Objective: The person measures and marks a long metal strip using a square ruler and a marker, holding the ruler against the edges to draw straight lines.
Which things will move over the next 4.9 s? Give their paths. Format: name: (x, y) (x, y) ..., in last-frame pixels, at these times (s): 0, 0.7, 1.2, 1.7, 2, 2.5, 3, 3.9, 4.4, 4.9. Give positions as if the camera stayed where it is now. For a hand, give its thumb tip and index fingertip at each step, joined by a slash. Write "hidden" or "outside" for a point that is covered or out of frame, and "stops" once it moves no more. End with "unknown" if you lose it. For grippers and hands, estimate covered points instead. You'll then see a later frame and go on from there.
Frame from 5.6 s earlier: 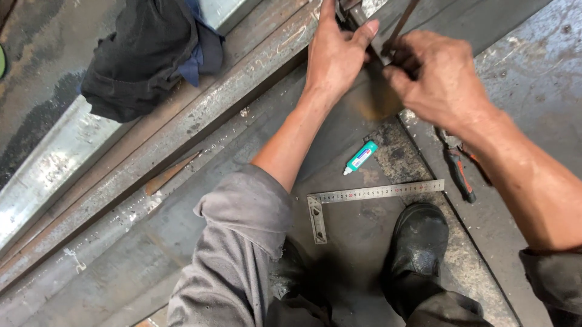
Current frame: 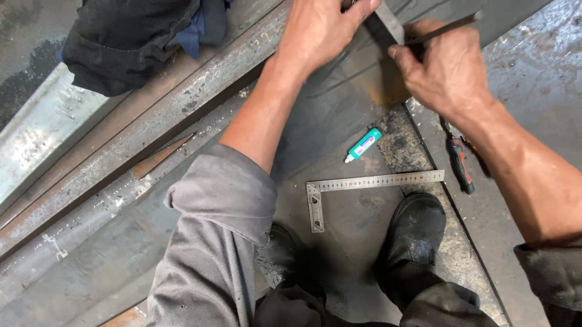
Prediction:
metal marking gauge with rod: (389, 23) (398, 10) (421, 39) (397, 84) (404, 101) (401, 99) (403, 104) (432, 73) stops
right hand: (394, 50)/(404, 33) (407, 38)/(417, 23) (426, 85)/(435, 67) (460, 100)/(475, 50) (445, 93)/(449, 70) (437, 98)/(442, 79) (440, 113)/(454, 109) (439, 114)/(459, 94) (434, 110)/(454, 98) (434, 108)/(452, 95)

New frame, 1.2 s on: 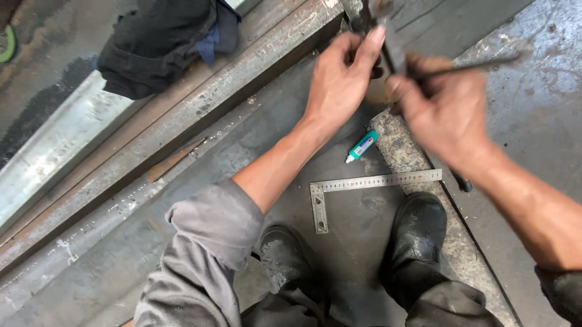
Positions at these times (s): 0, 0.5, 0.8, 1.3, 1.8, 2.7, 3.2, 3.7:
metal marking gauge with rod: (393, 47) (377, 82) (382, 93) (380, 92) (383, 99) (407, 77) stops
left hand: (379, 37)/(371, 47) (372, 96)/(372, 93) (375, 100)/(379, 103) (374, 101)/(374, 103) (378, 118)/(370, 110) (383, 62)/(409, 47) (404, 61)/(408, 43) unknown
right hand: (398, 81)/(405, 68) (419, 86)/(426, 51) (410, 84)/(412, 68) (405, 89)/(409, 75) (413, 106)/(425, 103) (415, 110)/(432, 95) (412, 109)/(429, 99) (412, 107)/(427, 97)

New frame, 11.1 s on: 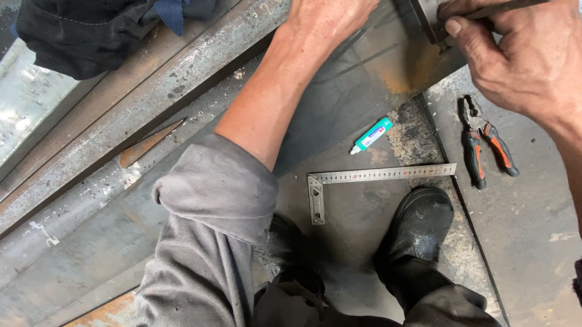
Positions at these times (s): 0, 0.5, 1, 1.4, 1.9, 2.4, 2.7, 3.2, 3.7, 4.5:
metal marking gauge with rod: (427, 14) (426, 12) (440, 21) (436, 83) (440, 78) (428, 126) (414, 156) (374, 149) (358, 164) (367, 163)
black and orange pliers: (482, 139) (482, 139) (482, 139) (482, 139) (482, 139) (482, 139) (482, 139) (519, 91) (484, 79) (463, 150)
right hand: (453, 21)/(451, 24) (465, 17)/(463, 22) (533, 35)/(512, 31) outside/(563, 31) outside (547, 147)/(543, 105) (497, 147)/(483, 121) (514, 108)/(551, 85) (484, 119)/(491, 102) (465, 193)/(472, 151)

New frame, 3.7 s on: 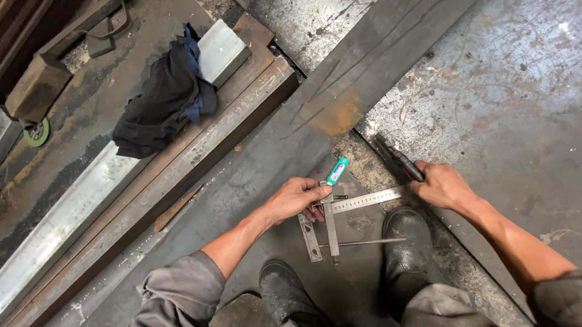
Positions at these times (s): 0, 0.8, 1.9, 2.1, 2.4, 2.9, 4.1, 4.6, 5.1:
metal marking gauge with rod: (329, 223) (318, 225) (331, 188) (319, 190) (321, 196) (322, 198) (301, 147) (283, 159) (283, 159)
steel square ruler: (348, 204) (348, 204) (348, 204) (348, 204) (348, 204) (348, 204) (348, 204) (348, 219) (332, 204)
teal and white marker pen: (336, 172) (336, 172) (336, 172) (336, 172) (336, 172) (336, 172) (336, 172) (340, 173) (346, 190)
black and orange pliers: (401, 162) (375, 197) (370, 175) (370, 169) (369, 172) (372, 173) (408, 154) stops
left hand: (328, 186)/(328, 198) (326, 172)/(338, 193) (328, 144)/(323, 159) (322, 143)/(322, 169) (331, 147)/(329, 176) (326, 146)/(327, 173) (292, 130)/(280, 125) (340, 194)/(351, 176) (350, 199)/(351, 180)
right hand: (409, 186)/(413, 176) (384, 223)/(382, 197) (379, 205)/(389, 183) (387, 199)/(383, 175) (382, 203)/(379, 172) (388, 199)/(392, 161) (383, 205)/(383, 189) (386, 227)/(391, 205) (401, 187)/(411, 159)

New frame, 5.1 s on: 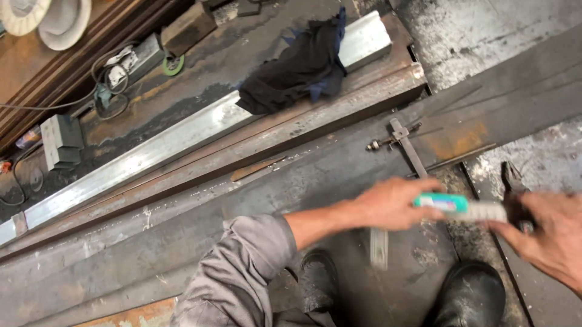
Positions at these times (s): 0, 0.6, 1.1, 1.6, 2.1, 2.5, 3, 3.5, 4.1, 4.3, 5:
metal marking gauge with rod: (407, 148) (407, 148) (407, 148) (407, 148) (407, 148) (431, 170) (472, 188) outside outside outside hidden
steel square ruler: (432, 209) (274, 63) (278, 73) (278, 73) (278, 73) (278, 73) (278, 73) (278, 73) (278, 73) (278, 73) hidden
teal and white marker pen: (440, 203) (255, 75) (292, 127) (292, 127) (292, 127) (292, 127) (292, 127) (292, 127) (292, 127) hidden hidden
black and orange pliers: (516, 193) (503, 185) (503, 199) (464, 135) (367, 78) (367, 78) (367, 78) (367, 78) (367, 78) (367, 78) hidden
left hand: (435, 214)/(439, 197) (257, 84)/(250, 69) (365, 156)/(367, 126) (339, 158)/(334, 137) (365, 149)/(363, 133) (417, 202)/(415, 153) (422, 194)/(420, 170) (467, 207)/(471, 198) (515, 132)/(508, 123) outside outside
right hand: (489, 223)/(512, 198) (497, 207)/(537, 192) (500, 223)/(519, 217) (476, 173)/(495, 147) (456, 162)/(489, 162) (443, 169)/(432, 182) (447, 170)/(438, 183) (481, 251)/(479, 241) outside outside outside

